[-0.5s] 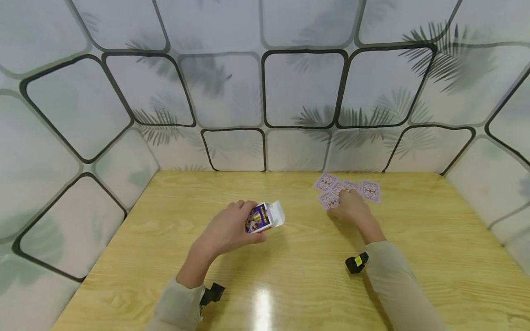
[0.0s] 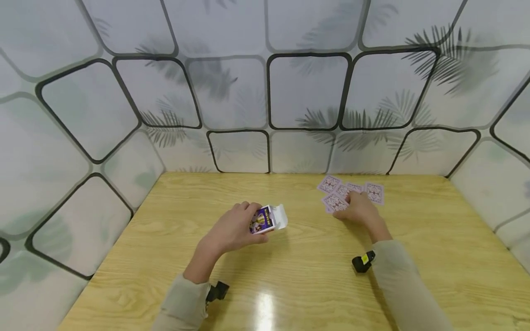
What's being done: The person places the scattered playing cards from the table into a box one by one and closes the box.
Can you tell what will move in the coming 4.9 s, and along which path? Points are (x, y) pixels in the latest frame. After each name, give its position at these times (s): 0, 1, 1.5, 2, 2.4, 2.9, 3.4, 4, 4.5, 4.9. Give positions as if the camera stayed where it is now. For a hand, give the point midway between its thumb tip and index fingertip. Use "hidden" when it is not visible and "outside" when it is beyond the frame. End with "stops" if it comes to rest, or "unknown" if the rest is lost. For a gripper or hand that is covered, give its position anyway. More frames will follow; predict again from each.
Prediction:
purple playing card box: (263, 220) (264, 222) (269, 224) (268, 223) (268, 224) (267, 224) (267, 224) (268, 225) (270, 227) (272, 229)
pink-backed playing card: (336, 203) (325, 205) (320, 199) (304, 212) (302, 216) (301, 218) (298, 219) (296, 222) (293, 225) (293, 226)
left hand: (265, 223) (267, 225) (272, 227) (271, 226) (272, 226) (272, 227) (273, 227) (275, 228) (276, 230) (278, 232)
right hand: (340, 209) (334, 199) (332, 197) (320, 210) (317, 212) (315, 214) (312, 216) (310, 212) (307, 214) (303, 214)

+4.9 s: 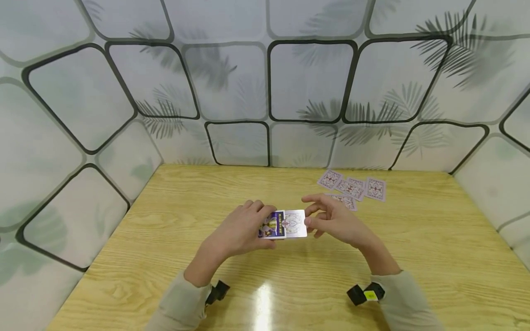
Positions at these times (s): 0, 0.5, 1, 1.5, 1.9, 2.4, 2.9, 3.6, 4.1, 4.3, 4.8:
pink-backed playing card: (344, 201) (344, 201) (344, 201) (344, 201) (344, 201) (344, 201) (340, 203) (336, 214) (339, 216) (339, 217) (345, 218)
right hand: (303, 210) (300, 211) (296, 213) (293, 215) (293, 214) (318, 196) (341, 204) (338, 217) (345, 217) (345, 218) (350, 224)

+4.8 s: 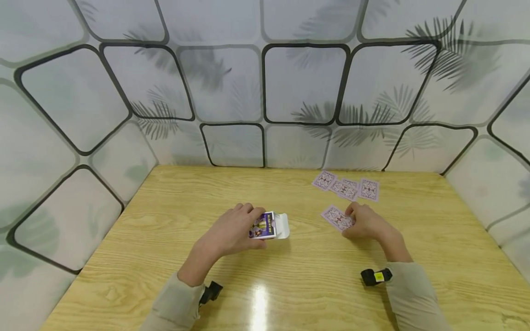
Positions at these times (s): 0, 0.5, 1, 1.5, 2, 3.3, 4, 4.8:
pink-backed playing card: (338, 219) (340, 218) (334, 221) (333, 213) (326, 207) (296, 216) (296, 218) (291, 220)
right hand: (344, 225) (346, 227) (344, 216) (343, 209) (340, 208) (317, 215) (317, 216) (310, 221)

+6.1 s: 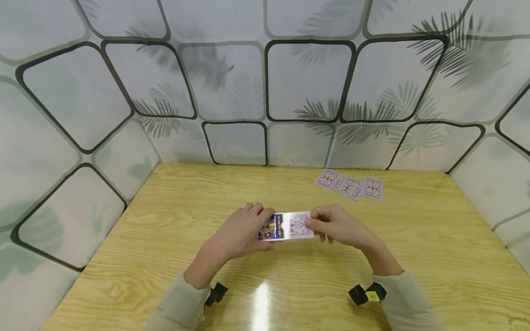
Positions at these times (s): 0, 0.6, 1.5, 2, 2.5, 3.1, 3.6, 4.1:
purple playing card box: (270, 227) (273, 229) (277, 232) (277, 232) (274, 229) (260, 216) stops
pink-backed playing card: (347, 188) (347, 188) (347, 188) (347, 188) (347, 188) (348, 188) (345, 194) (343, 200)
left hand: (275, 230) (278, 233) (279, 236) (280, 236) (277, 232) (264, 218) stops
right hand: (309, 226) (309, 228) (296, 216) (290, 219) (312, 200) (352, 195) (353, 210) (349, 212)

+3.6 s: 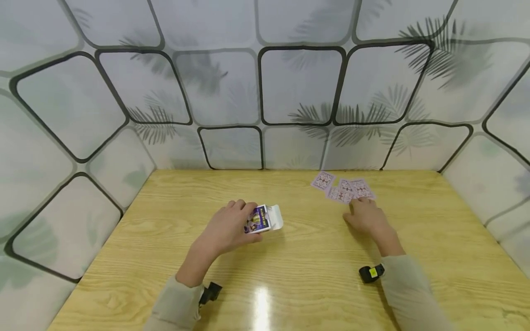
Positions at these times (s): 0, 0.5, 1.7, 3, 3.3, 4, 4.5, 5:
purple playing card box: (258, 220) (257, 220) (258, 222) (263, 222) (266, 219) (269, 221) stops
pink-backed playing card: (340, 195) (338, 201) (341, 213) (313, 204) (307, 205) (301, 213) (297, 218) (298, 219)
left hand: (260, 222) (260, 222) (261, 224) (265, 224) (269, 221) (273, 223) stops
right hand: (348, 210) (345, 212) (346, 219) (325, 196) (321, 202) (315, 207) (311, 206) (308, 209)

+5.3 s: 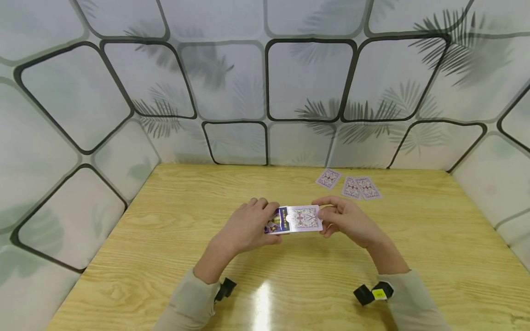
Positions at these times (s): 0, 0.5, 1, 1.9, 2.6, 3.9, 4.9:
purple playing card box: (277, 221) (279, 223) (279, 222) (282, 225) (287, 227) (277, 221) (277, 222)
pink-backed playing card: (368, 188) (368, 188) (368, 188) (368, 188) (368, 188) (367, 188) (368, 200)
left hand: (280, 224) (282, 226) (282, 226) (286, 229) (288, 230) (279, 224) (279, 225)
right hand: (315, 209) (315, 208) (315, 211) (307, 210) (301, 212) (369, 198) (374, 206)

